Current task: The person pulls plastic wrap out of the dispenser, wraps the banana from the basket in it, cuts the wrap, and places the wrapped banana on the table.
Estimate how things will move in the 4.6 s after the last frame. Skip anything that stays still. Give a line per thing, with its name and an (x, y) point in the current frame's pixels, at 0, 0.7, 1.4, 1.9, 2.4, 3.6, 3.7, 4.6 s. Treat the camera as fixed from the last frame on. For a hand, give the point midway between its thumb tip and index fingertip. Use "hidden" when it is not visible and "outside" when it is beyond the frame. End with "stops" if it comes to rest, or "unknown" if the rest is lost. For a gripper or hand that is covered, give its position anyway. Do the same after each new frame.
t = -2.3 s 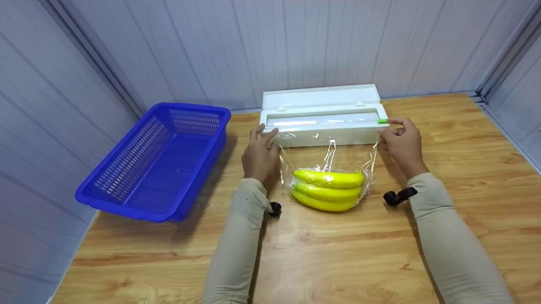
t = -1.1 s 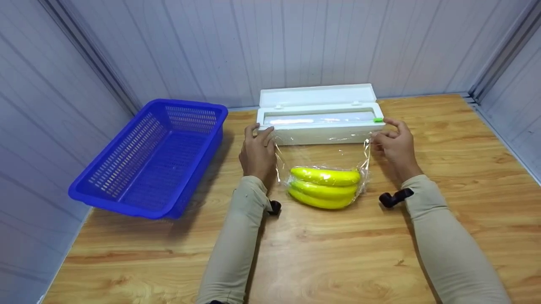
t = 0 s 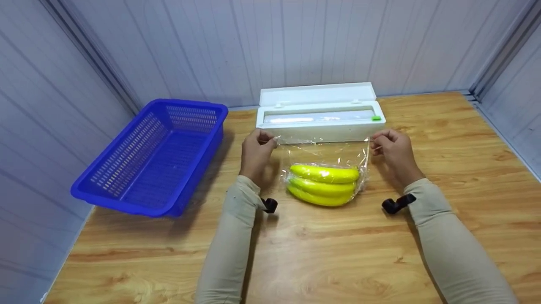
clear plastic wrap sheet: (323, 163) (325, 165) (325, 165) (325, 166) (326, 167) (329, 169) stops
left hand: (273, 137) (271, 140) (272, 144) (276, 143) (283, 146) (297, 156) (299, 158) (305, 171)
right hand: (371, 136) (379, 137) (384, 132) (373, 137) (371, 141) stops

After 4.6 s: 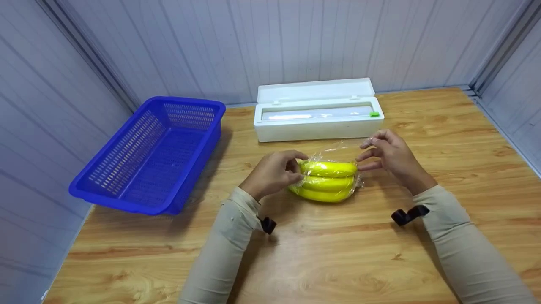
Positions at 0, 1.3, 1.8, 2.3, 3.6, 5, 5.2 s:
left hand: (303, 168) (312, 170) (312, 171) (314, 169) (316, 167) (323, 172) (322, 172)
right hand: (367, 138) (368, 135) (371, 137) (355, 144) (351, 158) (351, 168) (351, 166)

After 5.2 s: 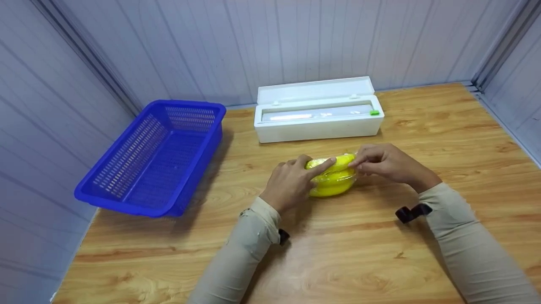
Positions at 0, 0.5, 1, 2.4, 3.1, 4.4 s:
right hand: (351, 165) (357, 148) (356, 144) (353, 168) (354, 169) (351, 165)

